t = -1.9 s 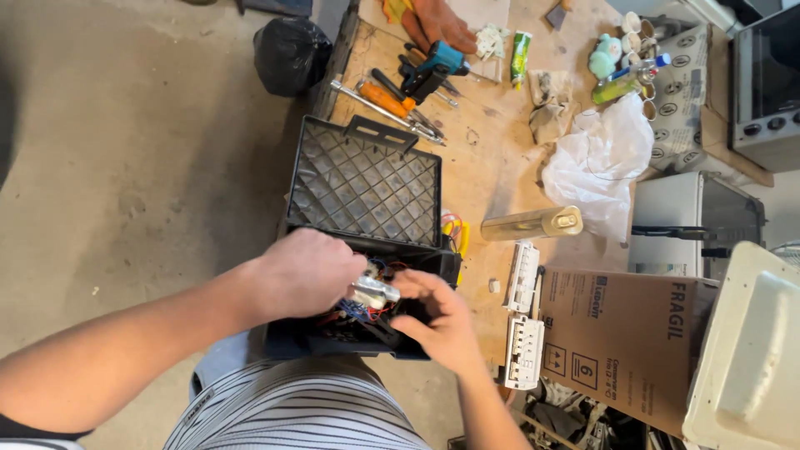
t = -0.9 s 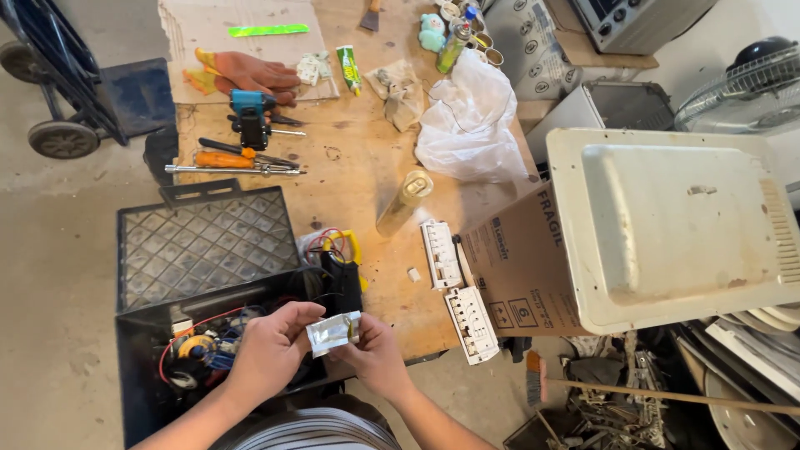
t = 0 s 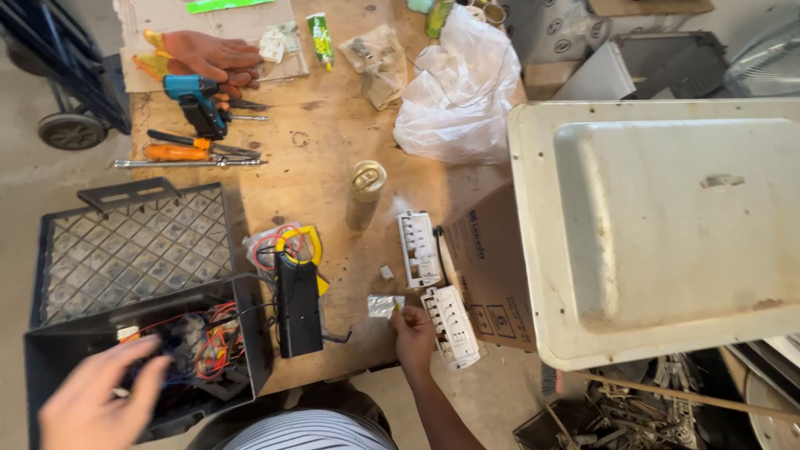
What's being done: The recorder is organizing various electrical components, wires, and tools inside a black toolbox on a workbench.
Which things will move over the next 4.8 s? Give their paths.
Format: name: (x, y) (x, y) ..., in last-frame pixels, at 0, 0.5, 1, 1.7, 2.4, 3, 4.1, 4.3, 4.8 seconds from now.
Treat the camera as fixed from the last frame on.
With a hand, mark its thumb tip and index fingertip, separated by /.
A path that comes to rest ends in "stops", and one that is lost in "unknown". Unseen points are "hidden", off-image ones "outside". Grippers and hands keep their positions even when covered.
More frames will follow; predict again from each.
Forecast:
black plastic toolbox with hinged lid: (144, 319) (144, 319) (110, 266) (115, 264) (133, 274) (128, 267) (182, 274) (191, 262) (218, 243)
small silver and yellow foil packet: (385, 305) (410, 283) (372, 254) stops
black tape roll: (103, 420) (103, 420) (103, 420) (109, 355) (114, 295) (154, 275) (351, 242) (345, 235) (331, 238)
left hand: (162, 360)/(148, 344) (63, 390)/(32, 361) (77, 396)/(58, 331) (44, 390)/(63, 324) (58, 393)/(67, 333) (41, 384)/(50, 322) (89, 386)/(95, 328) (102, 368)/(115, 308) (95, 356)/(121, 276)
right hand: (394, 314)/(395, 312) (413, 294)/(425, 301) (368, 342)/(374, 344) (143, 351)/(170, 304) (182, 335)/(193, 300) (228, 305)/(256, 283) (373, 251)/(376, 261) (370, 248)/(370, 255) (363, 253)/(369, 260)

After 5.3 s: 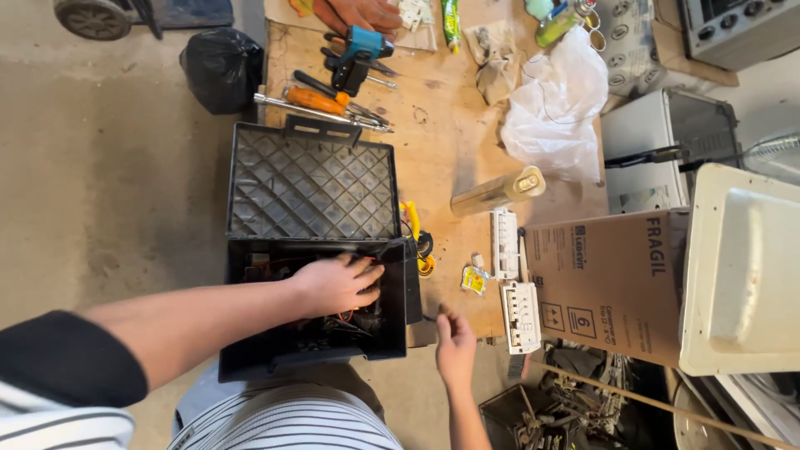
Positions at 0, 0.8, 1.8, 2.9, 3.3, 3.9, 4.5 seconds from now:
black plastic toolbox with hinged lid: (316, 256) (335, 247) (314, 253) (313, 256) (316, 249) (328, 256) (343, 282)
small metal component: hidden hidden hidden hidden hidden (373, 272) (443, 360)
left hand: (354, 303)/(376, 288) (330, 301)/(352, 282) (306, 330)/(352, 285) (357, 274)/(354, 276) (358, 273)/(355, 273) (374, 288)/(366, 283) (435, 375)/(442, 362)
right hand: (442, 315)/(439, 306) (395, 350)/(417, 322) (385, 352)/(405, 322) (376, 351)/(398, 321) (376, 344)/(398, 315) (386, 344)/(408, 312) (437, 363)/(445, 343)

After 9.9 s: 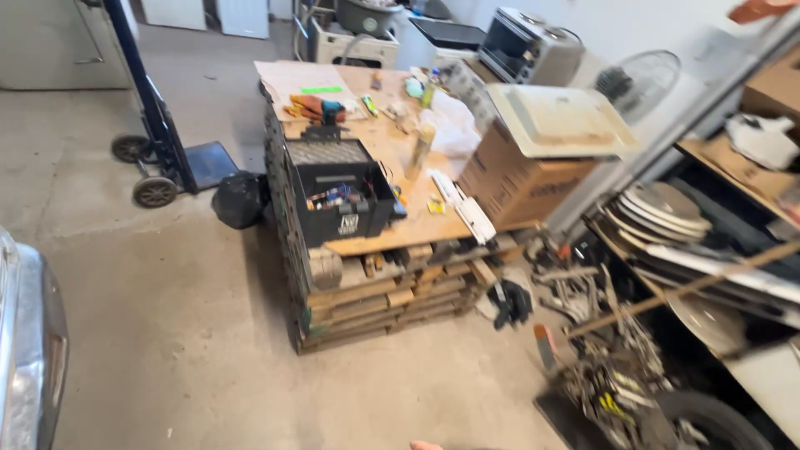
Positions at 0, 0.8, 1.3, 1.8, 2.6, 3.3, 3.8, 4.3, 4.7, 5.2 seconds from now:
black plastic toolbox with hinged lid: (338, 194) (338, 194) (346, 186) (342, 183) (338, 167) (327, 147) (322, 136) (317, 109) (330, 82) (330, 82)
bundle of blue wires, connectors and pliers: hidden (337, 131) (333, 164) (329, 164) (322, 157) (349, 116) (375, 122) (399, 128) (397, 163) (392, 132)

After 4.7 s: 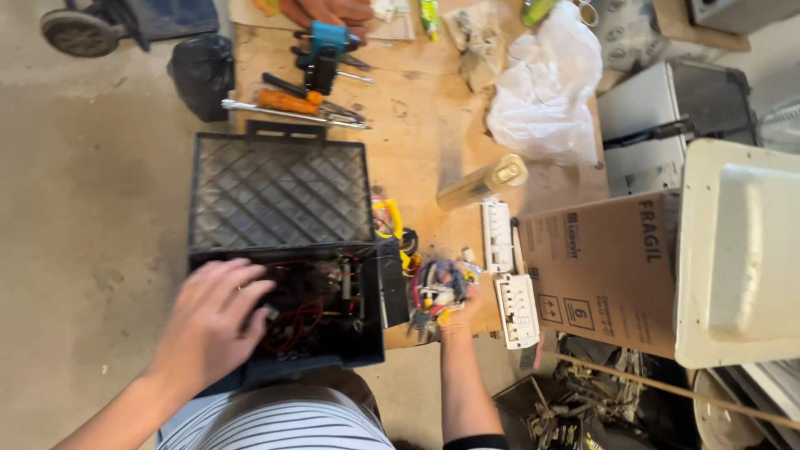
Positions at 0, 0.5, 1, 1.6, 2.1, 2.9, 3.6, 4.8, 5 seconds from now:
black plastic toolbox with hinged lid: (285, 262) (285, 262) (285, 262) (285, 262) (218, 250) (278, 256) (277, 260) (264, 250) (264, 250)
bundle of blue wires, connectors and pliers: (439, 291) (438, 258) (432, 253) (405, 230) (358, 246) stops
small clear plastic bag of parts: hidden hidden hidden hidden hidden (330, 276) (311, 290) (371, 298) (423, 268)
coiled red wire: (295, 325) (295, 325) (295, 325) (295, 325) (295, 325) (295, 325) (295, 325) (317, 304) (274, 303)
left hand: (259, 312)/(263, 282) (225, 314)/(217, 284) (225, 309)/(217, 283) (165, 309)/(124, 289) (142, 295)/(103, 267) (225, 279)/(223, 249) (218, 286)/(212, 254) (273, 319)/(285, 303) (248, 308)/(251, 294)
right hand: (473, 283)/(460, 263) (444, 243)/(421, 230) (427, 237)/(422, 229) (396, 232)/(394, 215) (451, 261)/(443, 251) (354, 321)/(346, 313) (331, 290)/(333, 284) (393, 290)/(387, 287) (448, 267)/(443, 259)

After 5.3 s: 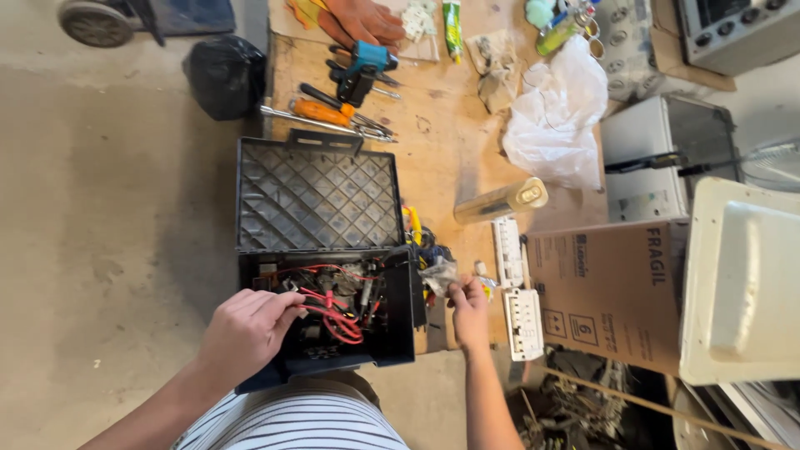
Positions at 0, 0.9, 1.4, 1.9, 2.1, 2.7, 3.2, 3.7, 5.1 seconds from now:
black plastic toolbox with hinged lid: (325, 262) (325, 262) (325, 262) (323, 258) (336, 260) (344, 267) (348, 268) (345, 266) (337, 266)
small clear plastic bag of parts: (440, 276) (429, 256) stops
coiled red wire: (335, 319) (367, 308) (458, 275) (434, 286) hidden hidden hidden hidden hidden
left hand: (299, 311)/(296, 299) (316, 323)/(319, 317) (237, 327)/(217, 295) (245, 336)/(236, 292) (258, 360)/(255, 293) (257, 377)/(266, 300) (254, 377)/(266, 302) (255, 375)/(267, 300) (248, 375)/(257, 303)
right hand: (454, 284)/(454, 283) (393, 337)/(404, 289) (476, 274)/(471, 271) (472, 282)/(478, 268) (408, 306)/(412, 289) (306, 343)/(296, 296) (310, 350)/(290, 322) (354, 335)/(347, 308) (295, 344)/(281, 335)

